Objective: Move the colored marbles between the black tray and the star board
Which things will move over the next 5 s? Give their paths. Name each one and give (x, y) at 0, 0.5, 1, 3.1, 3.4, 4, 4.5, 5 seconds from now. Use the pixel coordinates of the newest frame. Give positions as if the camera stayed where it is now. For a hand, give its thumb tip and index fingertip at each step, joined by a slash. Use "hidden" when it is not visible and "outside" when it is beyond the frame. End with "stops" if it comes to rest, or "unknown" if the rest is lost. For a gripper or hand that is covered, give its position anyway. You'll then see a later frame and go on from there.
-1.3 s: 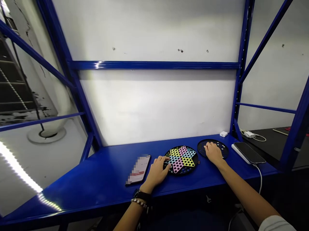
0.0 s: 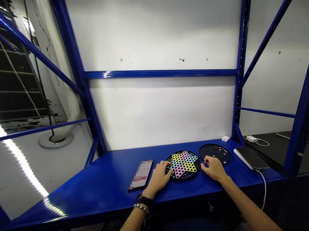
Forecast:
star-patterned Chinese checkers board: (183, 164) (183, 164) (183, 165) (184, 168) (182, 171) (182, 172) (181, 166) (181, 166)
left hand: (171, 169)/(172, 167) (171, 169)/(172, 166) (172, 167)/(173, 162) (181, 153)/(178, 160) (179, 156)/(175, 164) (177, 154)/(173, 164) (198, 152)/(195, 158) (179, 151)/(183, 152)
right hand: (205, 163)/(206, 166) (210, 160)/(212, 163) (198, 168)/(199, 165) (190, 179)/(193, 170) unknown

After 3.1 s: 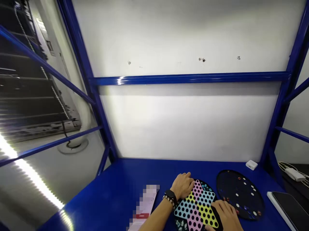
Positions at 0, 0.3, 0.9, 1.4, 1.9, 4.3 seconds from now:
star-patterned Chinese checkers board: (197, 205) (195, 211) (196, 216) (195, 212) stops
left hand: (194, 181)/(191, 187) (192, 185)/(187, 194) (190, 183)/(184, 194) (221, 202)/(215, 207) (193, 188)/(198, 188) (179, 194)/(181, 193)

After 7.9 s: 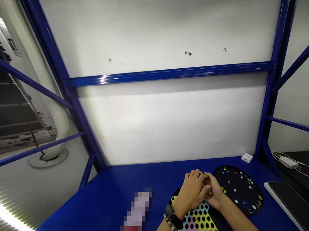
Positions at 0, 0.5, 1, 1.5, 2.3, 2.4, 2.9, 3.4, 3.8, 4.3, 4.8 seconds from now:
star-patterned Chinese checkers board: (194, 213) (194, 213) (194, 213) (194, 213) (194, 213) (194, 213) (194, 199) (193, 186) stops
handful of green marbles: (208, 188) (208, 185) (202, 194) (206, 187) (205, 189) (206, 186) hidden hidden hidden hidden hidden
left hand: (208, 181)/(208, 178) (170, 218)/(173, 217) (192, 189)/(193, 191) outside/(169, 225) (198, 190)/(199, 182) (198, 190)/(199, 180) outside/(187, 207) (175, 191)/(175, 188) (175, 191)/(177, 193) (177, 189)/(178, 195) (176, 187)/(176, 199)

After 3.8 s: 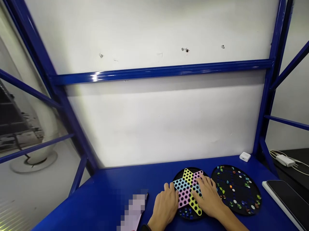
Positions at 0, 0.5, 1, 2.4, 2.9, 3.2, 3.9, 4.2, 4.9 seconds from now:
handful of white and clear marbles: hidden hidden hidden (205, 185) (197, 198) (200, 193) (202, 196) stops
left hand: (173, 193)/(175, 195) (175, 192)/(176, 198) (174, 189)/(174, 202) (173, 192)/(174, 188) (185, 190)/(187, 190) (179, 184)/(181, 187) (172, 194)/(173, 194) (171, 193)/(170, 194) (169, 191)/(171, 191)
right hand: (194, 190)/(195, 179) (194, 189)/(195, 180) (194, 189)/(196, 180) (203, 172)/(202, 180) (196, 177)/(191, 193) (194, 180)/(196, 192) (201, 173)/(194, 192) stops

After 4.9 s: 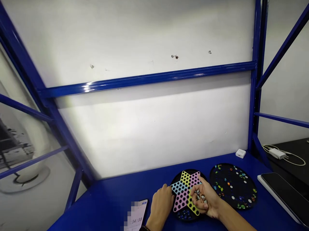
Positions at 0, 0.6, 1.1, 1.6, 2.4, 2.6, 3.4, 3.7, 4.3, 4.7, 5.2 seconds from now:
star-patterned Chinese checkers board: (188, 191) (188, 191) (189, 190) (186, 184) (186, 188) stops
handful of white and clear marbles: (200, 196) (205, 189) hidden hidden hidden hidden hidden hidden hidden hidden hidden
handful of dark blue marbles: (185, 214) (185, 214) (185, 214) (185, 214) hidden hidden hidden hidden (204, 189) stops
left hand: (169, 195)/(170, 195) (193, 193)/(193, 187) (185, 220)/(188, 202) (167, 199)/(171, 198) (167, 200)/(171, 197) (168, 200)/(172, 198) (165, 190)/(167, 196) (177, 175)/(181, 191) (181, 190)/(186, 185) (168, 196)/(171, 197) (200, 189)/(202, 184)
right hand: (197, 174)/(190, 194) (197, 173)/(201, 183) (216, 171)/(218, 175) (194, 193)/(196, 192) (189, 210)/(193, 209) (189, 209)/(193, 209) (188, 193)/(197, 204) (195, 175)/(190, 194) (199, 175)/(201, 185) (200, 172)/(201, 185) (197, 172)/(200, 188)

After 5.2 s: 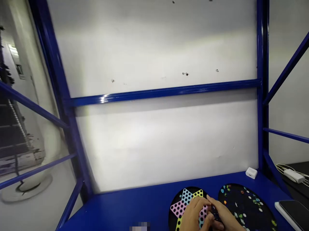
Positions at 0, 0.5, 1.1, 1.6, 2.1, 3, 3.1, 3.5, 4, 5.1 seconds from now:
left hand: (212, 214)/(213, 207) (190, 216)/(189, 199) (191, 212)/(189, 197) (192, 215)/(193, 201) stops
right hand: (206, 192)/(210, 211) (224, 193)/(231, 200) (198, 228)/(196, 208) outside/(194, 207) (216, 199)/(212, 193) (233, 183)/(237, 189) (230, 193)/(234, 195) (232, 196)/(232, 197) (232, 181)/(235, 190) unknown

